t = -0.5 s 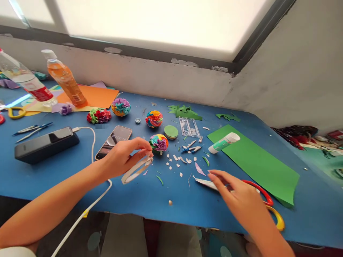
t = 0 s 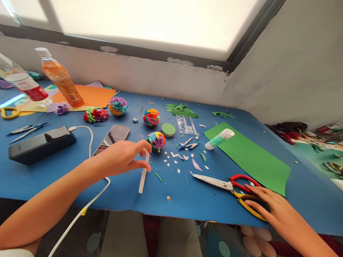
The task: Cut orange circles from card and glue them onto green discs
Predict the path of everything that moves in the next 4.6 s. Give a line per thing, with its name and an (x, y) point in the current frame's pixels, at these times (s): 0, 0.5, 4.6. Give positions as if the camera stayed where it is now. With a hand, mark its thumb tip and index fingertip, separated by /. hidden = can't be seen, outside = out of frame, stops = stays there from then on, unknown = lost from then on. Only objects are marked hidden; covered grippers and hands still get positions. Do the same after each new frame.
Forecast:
white tape roll: (144, 173) (145, 177) (39, 134)
left hand: (150, 165)/(148, 152) (149, 187)/(150, 161) unknown

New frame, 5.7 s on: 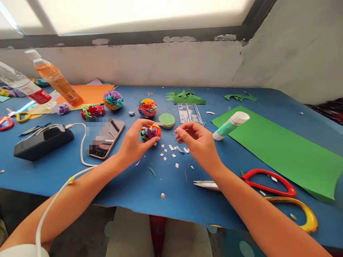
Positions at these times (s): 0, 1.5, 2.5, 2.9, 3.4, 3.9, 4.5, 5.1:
paper flower ball with purple and green petals: (151, 133) (156, 143) (161, 146) (162, 141) (158, 140) stops
short strip of white tape: (158, 124) (161, 116) (170, 128) (177, 125) (160, 141) (160, 143) stops
left hand: (158, 137)/(153, 121) (156, 150)/(152, 110) (156, 152)/(159, 117) (161, 152)/(156, 118) (162, 151)/(158, 128) stops
right hand: (175, 130)/(177, 131) (164, 139)/(164, 133) (176, 126)/(174, 123) (180, 125)/(185, 123) (164, 142)/(170, 137) (164, 144)/(169, 143) stops

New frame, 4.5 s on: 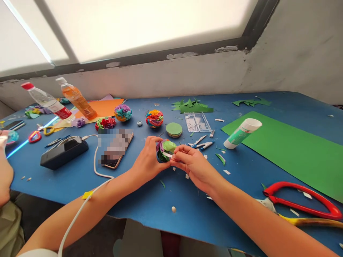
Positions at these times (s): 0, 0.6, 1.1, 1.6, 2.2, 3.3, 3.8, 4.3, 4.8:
left hand: (170, 161)/(163, 142) (172, 160)/(163, 141) (174, 167)/(164, 139) (168, 166)/(168, 142) (169, 164)/(165, 141) (167, 157)/(164, 142) (167, 159)/(163, 147) (167, 157)/(164, 155) (166, 156)/(169, 156)
right hand: (173, 155)/(177, 154) (171, 153)/(175, 153) (171, 157)/(167, 159) (168, 159)/(169, 159) (173, 157)/(171, 158) (172, 155)/(168, 153) stops

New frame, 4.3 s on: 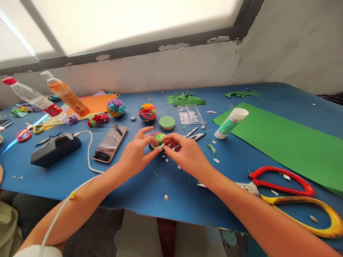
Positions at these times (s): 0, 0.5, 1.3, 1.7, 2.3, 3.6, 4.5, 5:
large scissors with red and yellow handles: (251, 188) (251, 188) (251, 188) (251, 188) (226, 169) (205, 172) (203, 171) (202, 171)
paper flower ball with purple and green petals: (158, 142) (154, 146) (154, 148) (152, 148) (152, 148) (152, 149) stops
right hand: (165, 146)/(161, 143) (165, 149)/(159, 144) (245, 168)/(242, 162) (285, 199)/(269, 185) (236, 192)/(240, 167) (211, 195)/(216, 169) (216, 187)/(215, 167) (216, 186)/(215, 174)

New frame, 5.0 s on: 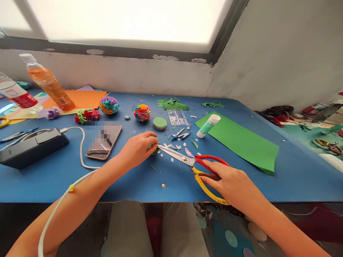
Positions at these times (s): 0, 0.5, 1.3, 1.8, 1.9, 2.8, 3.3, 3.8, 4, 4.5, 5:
right hand: (202, 172)/(200, 164) (202, 172)/(199, 168) (200, 174)/(200, 165) (201, 174)/(199, 172) (201, 173)/(200, 170) (201, 178)/(203, 165) (203, 180)/(204, 164) (200, 177)/(202, 162) (201, 173)/(203, 161) (202, 173)/(204, 164) (202, 178)/(206, 165)

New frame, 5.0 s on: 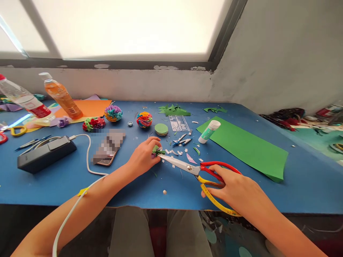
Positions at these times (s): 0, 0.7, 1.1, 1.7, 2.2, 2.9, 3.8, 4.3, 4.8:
large scissors with red and yellow handles: (196, 171) (221, 173) stops
paper flower ball with purple and green petals: (155, 151) (153, 151) (156, 155) (155, 152) (154, 153) (154, 153) (162, 148) (159, 150) (158, 153)
left hand: (157, 155)/(160, 149) (162, 149)/(162, 148) (165, 155)/(169, 153) (162, 155)/(167, 132) (157, 146)/(159, 135) (157, 149)/(158, 142) (158, 149)/(163, 147) (159, 145)/(159, 145) (157, 145)/(158, 145)
right hand: (203, 185)/(207, 172) (231, 180)/(231, 178) (173, 154)/(172, 154) (183, 144)/(186, 148) (189, 157)/(194, 162) (177, 146)/(182, 150) (166, 141)/(162, 138) (165, 145)/(160, 139) (162, 153)/(160, 143)

